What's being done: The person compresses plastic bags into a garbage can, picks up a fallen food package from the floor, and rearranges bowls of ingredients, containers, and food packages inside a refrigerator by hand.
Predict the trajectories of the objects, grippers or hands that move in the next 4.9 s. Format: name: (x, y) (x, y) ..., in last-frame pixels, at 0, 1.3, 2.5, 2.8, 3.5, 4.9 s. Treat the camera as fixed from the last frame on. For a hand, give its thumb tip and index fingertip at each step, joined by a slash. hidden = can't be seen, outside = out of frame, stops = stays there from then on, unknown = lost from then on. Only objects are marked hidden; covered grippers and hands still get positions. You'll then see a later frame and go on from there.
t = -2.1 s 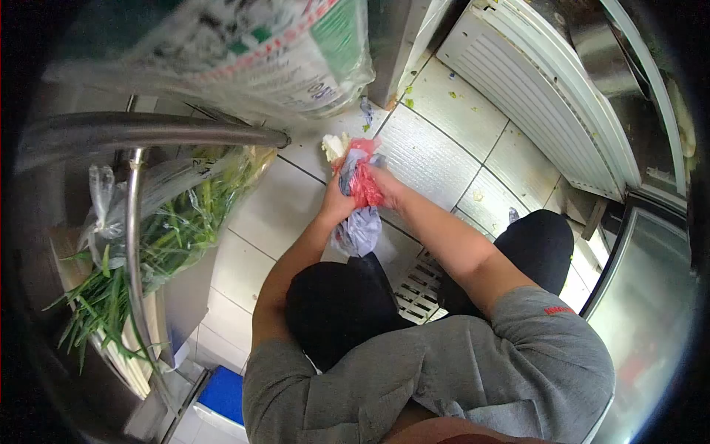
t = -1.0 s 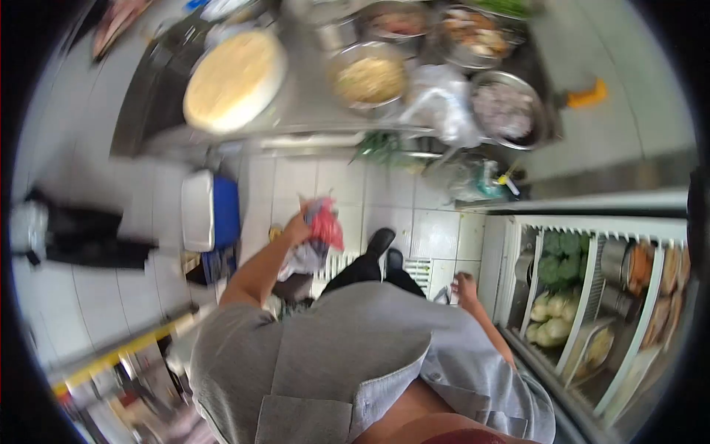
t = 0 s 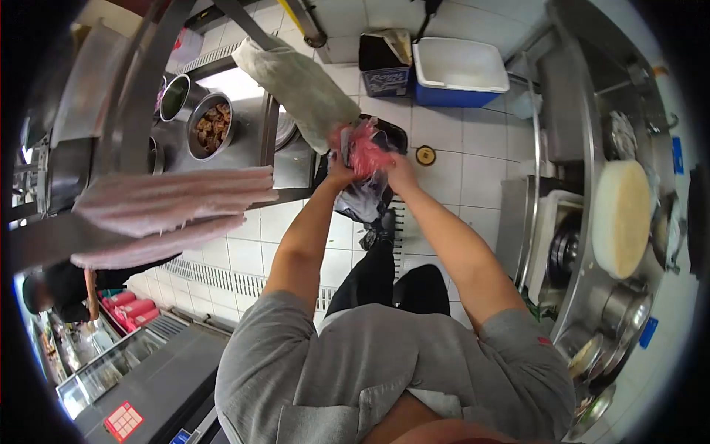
bundle of red and grey plastic bags: (362, 161) (370, 141) (367, 159) (361, 171) (351, 177) hidden
left hand: (360, 163)/(342, 138) (369, 170)/(359, 156) (368, 179)/(360, 164) (364, 215)/(356, 207) (362, 348)/(353, 343) (281, 313)/(277, 308)
right hand: (383, 165)/(384, 159) (395, 125)/(391, 125) (380, 167)/(371, 146) (366, 173)/(360, 168) (373, 190)/(356, 177) (261, 301)/(255, 289)

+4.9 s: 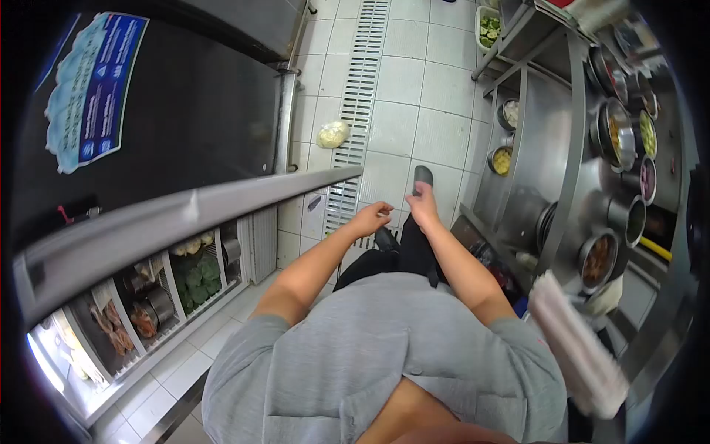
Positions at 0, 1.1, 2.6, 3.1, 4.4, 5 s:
round white bagged food package: (333, 134) (333, 134) (275, 289) (176, 350) hidden hidden
left hand: (389, 220)/(391, 208) (332, 131)/(324, 119) (283, 303)/(283, 301) (177, 368)/(175, 363) (155, 359)/(152, 356) (162, 344)/(160, 342)
right hand: (406, 196)/(417, 183) (447, 235)/(445, 243) (327, 258)/(330, 244) (185, 351)/(187, 336) (59, 280)/(61, 276) (59, 273)/(61, 267)

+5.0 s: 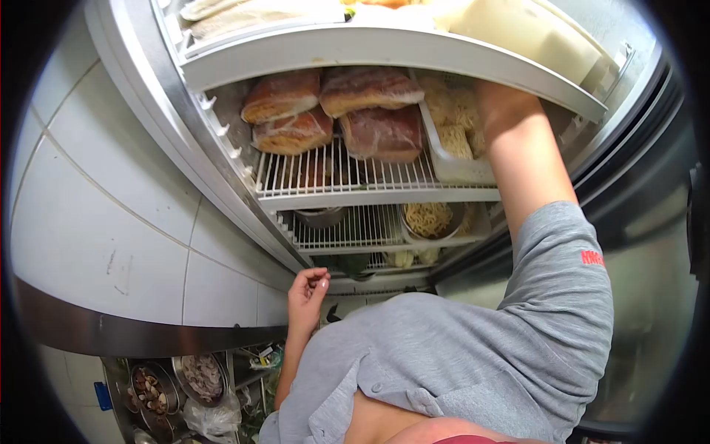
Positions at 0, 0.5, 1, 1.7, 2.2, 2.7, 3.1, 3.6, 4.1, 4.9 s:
large wrapped slab of cured meat: (371, 90) (371, 90) (371, 90) (360, 93) (370, 91) (370, 91) (370, 91) (370, 91) (367, 117) (375, 121)
left hand: (325, 281)/(324, 271) (323, 268)/(323, 262) (344, 263)/(345, 256) (337, 151)/(336, 139) (318, 46)/(313, 32) (313, 52)/(308, 35) (319, 51)/(314, 33) (343, 51)/(339, 33) (379, 49)/(379, 31) (399, 63)/(402, 44)
right hand: (470, 23)/(463, 26) (469, 33)/(473, 28) (452, 53)/(450, 24) (396, 121)/(366, 77) (370, 229)/(371, 188) (418, 227)/(421, 211) (407, 228)/(410, 212) (391, 178)/(403, 151) (402, 181)/(405, 165) (423, 230)/(431, 227)

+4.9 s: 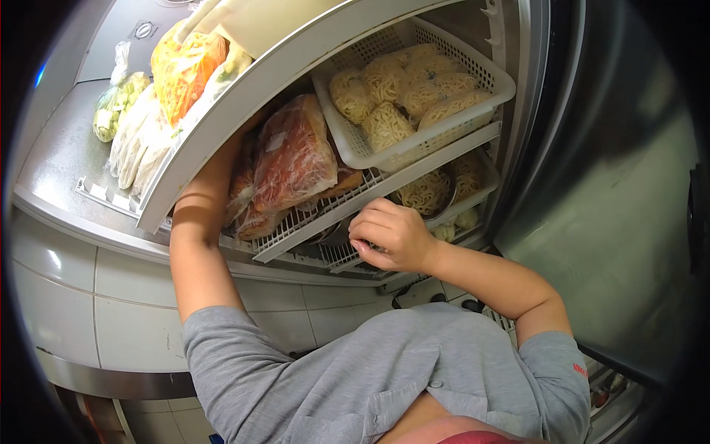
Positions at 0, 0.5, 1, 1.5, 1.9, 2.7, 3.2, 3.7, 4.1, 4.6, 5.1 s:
clear zip bag of pale vegetables: hidden (377, 89) (437, 118) (379, 95) (384, 104) stops
steel pot of pale shredded food: outside outside outside outside outside outside outside outside outside (353, 390) (364, 351)
left hand: (278, 95)/(271, 76) (329, 136)/(333, 124) (371, 178)/(385, 178) (346, 148)/(360, 132) (380, 165)/(382, 137) (369, 395)/(338, 393) outside outside outside (364, 417)/(375, 405) (371, 380)/(383, 369)
right hand: (360, 240)/(362, 236) (413, 214)/(416, 191) (474, 211)/(497, 150) (488, 240)/(492, 213) (502, 240)/(501, 222) (399, 315)/(398, 310) (367, 415)/(369, 411) (442, 366)/(446, 363) (463, 349)/(468, 348) (436, 302)/(439, 307) (464, 300)/(464, 299)

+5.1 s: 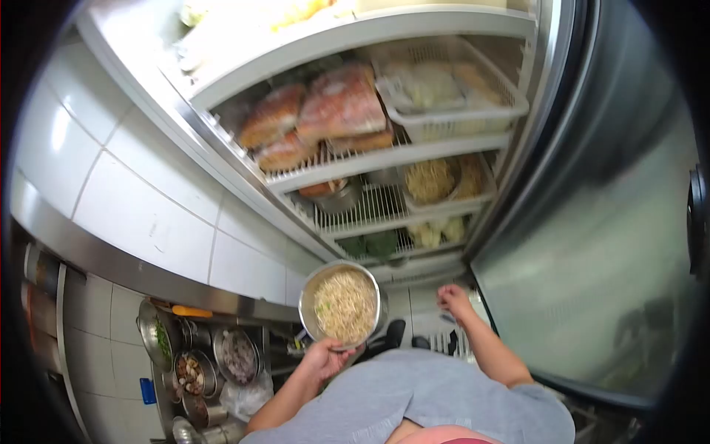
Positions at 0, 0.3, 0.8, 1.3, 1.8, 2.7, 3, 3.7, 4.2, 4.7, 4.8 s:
steel pot of pale shredded food: (342, 305) (334, 295) (308, 294) (281, 288) (282, 280) (304, 274) (305, 267) (303, 266) (307, 271) (295, 262) (306, 265)
bag of orange carrot slices: (302, 11) (302, 11) (302, 11) (293, 0) outside outside outside (255, 13) stops
knotted bag of green vegetable slices: (194, 11) (194, 11) (194, 11) (194, 11) (194, 11) (194, 11) (194, 11) (194, 11) outside outside outside
left hand: (338, 341)/(351, 335) (334, 331)/(346, 326) (321, 329)/(333, 327) (314, 324)/(319, 313) (311, 319)/(315, 314) (307, 314)/(310, 313) (316, 315)/(315, 309) (327, 314)/(325, 308) (324, 318)/(321, 310) (316, 303)/(319, 300) (320, 307)/(322, 302)
right hand: (440, 293)/(440, 293) (432, 279)/(432, 280) (339, 75)/(327, 63) (268, 18)/outside outside outside outside outside outside (258, 7)/outside (243, 8)/outside

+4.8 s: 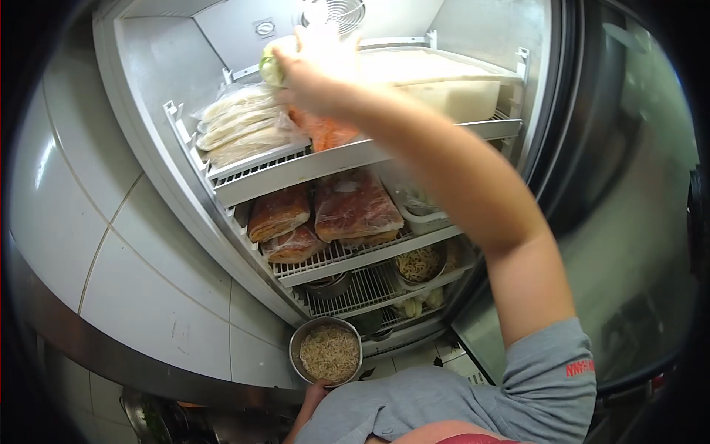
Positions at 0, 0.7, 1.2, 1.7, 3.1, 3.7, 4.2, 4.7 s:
steel pot of pale shredded food: (327, 353) (345, 349) (402, 369) (457, 375) (440, 394) (446, 381) (435, 373) (437, 387)
stack of small steel containers: hidden hidden (376, 253) (376, 253) (376, 253) (376, 253) (376, 253) (364, 237)
left hand: (331, 386)/(331, 382) (337, 382)/(346, 379) (395, 395)/(396, 391) (435, 393)/(428, 391) (390, 342)/(390, 346) (434, 390)/(423, 373) (408, 314)/(395, 301) (363, 250)/(364, 249)
right hand: (286, 99)/(280, 51) (389, 371)/(383, 324) (425, 383)/(423, 363) (468, 393)/(473, 379) (443, 407)/(447, 403) (452, 399)/(460, 389) (447, 391)/(455, 375) (448, 401)/(455, 388)

